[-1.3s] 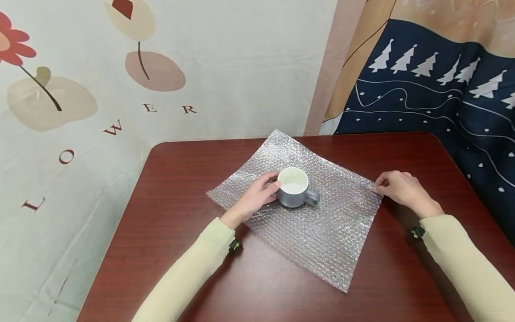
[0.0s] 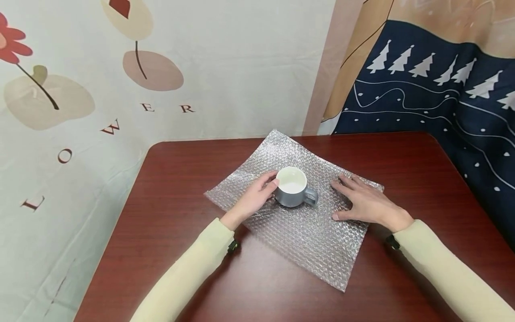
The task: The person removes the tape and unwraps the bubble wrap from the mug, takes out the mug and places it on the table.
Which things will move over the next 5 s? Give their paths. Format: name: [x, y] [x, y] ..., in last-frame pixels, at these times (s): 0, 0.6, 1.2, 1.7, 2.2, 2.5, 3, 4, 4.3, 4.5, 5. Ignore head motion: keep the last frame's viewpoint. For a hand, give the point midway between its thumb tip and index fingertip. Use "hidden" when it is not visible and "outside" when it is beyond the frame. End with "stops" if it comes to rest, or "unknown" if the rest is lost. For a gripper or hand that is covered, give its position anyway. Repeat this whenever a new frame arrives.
gray mug with white interior: [292, 187] [294, 187] [293, 188] [270, 187] [220, 188] [198, 192] [178, 195] [173, 195] stops
left hand: [272, 177] [290, 177] [290, 182] [268, 181] [216, 181] [192, 183] [170, 187] [164, 180] [200, 181] [234, 191] [253, 199]

